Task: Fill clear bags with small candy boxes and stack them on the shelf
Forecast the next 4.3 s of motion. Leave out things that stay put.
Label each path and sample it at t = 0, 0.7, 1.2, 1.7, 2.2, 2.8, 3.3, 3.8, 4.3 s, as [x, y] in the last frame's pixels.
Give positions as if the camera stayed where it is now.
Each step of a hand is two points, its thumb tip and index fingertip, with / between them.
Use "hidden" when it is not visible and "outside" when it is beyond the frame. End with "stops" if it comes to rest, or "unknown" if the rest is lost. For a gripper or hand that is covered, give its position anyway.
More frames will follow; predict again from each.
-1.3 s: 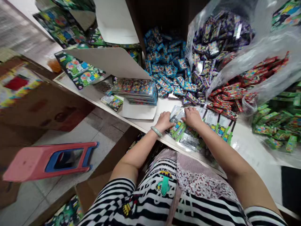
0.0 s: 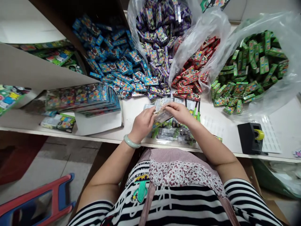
clear bag with printed card: [162, 116] [158, 114] [161, 114] [167, 129] [167, 133] [165, 135] stops
left hand: [155, 116]/[157, 108] [151, 108]/[154, 106] [157, 121]/[158, 117] [161, 122]/[156, 106] [159, 118]/[158, 114] [163, 122]/[159, 120] [159, 125]/[157, 128] [163, 126]/[160, 122] [158, 124]/[155, 122]
right hand: [164, 109]/[162, 110] [160, 116]/[163, 114] [166, 122]/[171, 121] [176, 122]/[181, 107] [176, 119]/[177, 120] [170, 124]/[174, 120] [170, 126]/[172, 127] [173, 125]/[172, 126] [184, 122]/[180, 117]

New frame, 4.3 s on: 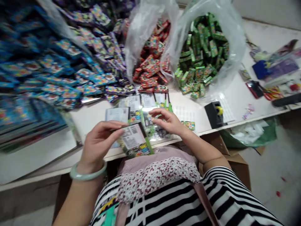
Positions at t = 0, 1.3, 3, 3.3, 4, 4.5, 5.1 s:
clear bag with printed card: [135, 139] [139, 136] [122, 133] [125, 129] [131, 121] [132, 125] [134, 125]
green candy box: hidden hidden hidden [197, 95] [174, 95] [163, 105] [162, 102]
left hand: [124, 130]/[119, 129] [129, 125]/[123, 124] [111, 118]/[107, 114] unknown
right hand: [154, 120]/[149, 115] [188, 107]/[192, 108] [170, 96]/[169, 95] [200, 93]/[202, 90] [178, 95]/[176, 93] [165, 99]/[162, 93] [161, 109]/[162, 99]

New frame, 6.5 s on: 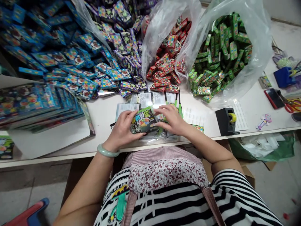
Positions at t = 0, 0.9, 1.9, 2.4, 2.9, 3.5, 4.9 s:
clear bag with printed card: [142, 120] [139, 119] [143, 121] [138, 123] [122, 123] [123, 121] [137, 125]
red candy box: [172, 89] [172, 94] [158, 115] hidden hidden hidden hidden
purple candy box: hidden hidden hidden [137, 88] [127, 86] [155, 103] [148, 120]
left hand: [146, 132]/[140, 111] [142, 130]/[134, 110] [144, 132]/[138, 110] [143, 133]/[135, 112] [130, 132]/[115, 112] [130, 131]/[117, 112] [140, 138]/[132, 115]
right hand: [153, 126]/[149, 112] [175, 98]/[176, 93] [163, 124]/[153, 109] [150, 124]/[143, 113] [135, 88]/[130, 83] [159, 110]/[151, 97] [159, 130]/[145, 115]

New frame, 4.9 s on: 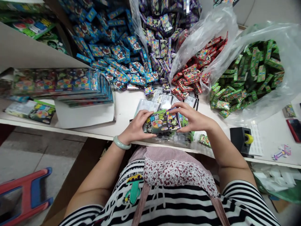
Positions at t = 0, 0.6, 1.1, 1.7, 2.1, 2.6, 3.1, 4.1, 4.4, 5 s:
clear bag with printed card: [157, 122] [154, 119] [144, 116] [147, 115] [156, 118] [158, 119] [155, 119] [157, 117] [168, 126] [168, 131]
purple candy box: [173, 120] [166, 115] hidden hidden hidden hidden hidden hidden hidden hidden
blue candy box: hidden hidden [149, 75] [169, 94] [172, 113] [174, 113] [172, 114] [168, 113] hidden hidden
left hand: [156, 135]/[155, 112] [157, 130]/[153, 109] [147, 128]/[140, 107] [149, 125]/[141, 104] [156, 130]/[152, 108] [158, 131]/[153, 109] [155, 131]/[152, 109] [160, 129]/[153, 108] [163, 123]/[158, 108] [162, 117]/[161, 114]
right hand: [177, 132]/[169, 115] [167, 124]/[163, 109] [152, 81]/[148, 71] [171, 95]/[175, 85] [175, 114]/[176, 106] [178, 114]/[178, 107] [175, 117]/[172, 103] [167, 126]/[167, 113] [176, 117]/[182, 106] [177, 120]/[179, 116]

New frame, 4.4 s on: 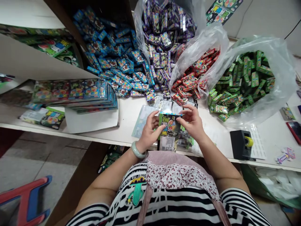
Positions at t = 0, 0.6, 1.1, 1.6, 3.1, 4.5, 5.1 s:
left hand: [164, 126]/[159, 112] [162, 120]/[162, 118] [167, 121]/[163, 122] [164, 126]/[164, 127] [162, 121]/[162, 119] [167, 122]/[167, 122] [170, 122]/[166, 120]
right hand: [176, 121]/[181, 110] [177, 123]/[179, 119] [172, 123]/[177, 123] [174, 125]/[177, 127] [208, 125]/[207, 124] [172, 119]/[174, 120] [170, 118]/[171, 117]

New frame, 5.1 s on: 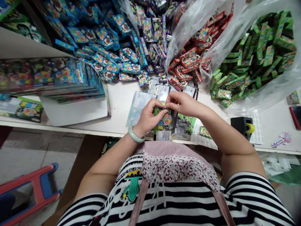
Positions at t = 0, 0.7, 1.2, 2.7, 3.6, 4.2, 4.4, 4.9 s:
clear bag with printed card: [166, 122] [3, 85] [7, 67] [16, 72] stops
clear bag with printed card: [140, 109] [140, 109] [140, 109] [149, 112] [180, 113] [161, 116] [160, 113] [157, 106]
left hand: [166, 111]/[162, 108] [36, 111]/[26, 94] [47, 90]/[37, 63] [144, 114]/[138, 104] [165, 114]/[162, 103] [153, 111]/[155, 111] [152, 110]/[156, 106] [144, 103]/[145, 95]
right hand: [165, 106]/[167, 105] [156, 103]/[160, 104] [148, 118]/[153, 117] [157, 107]/[157, 95] [182, 103]/[177, 101] [166, 104]/[165, 99] [162, 109]/[163, 109] [167, 91]/[165, 86]

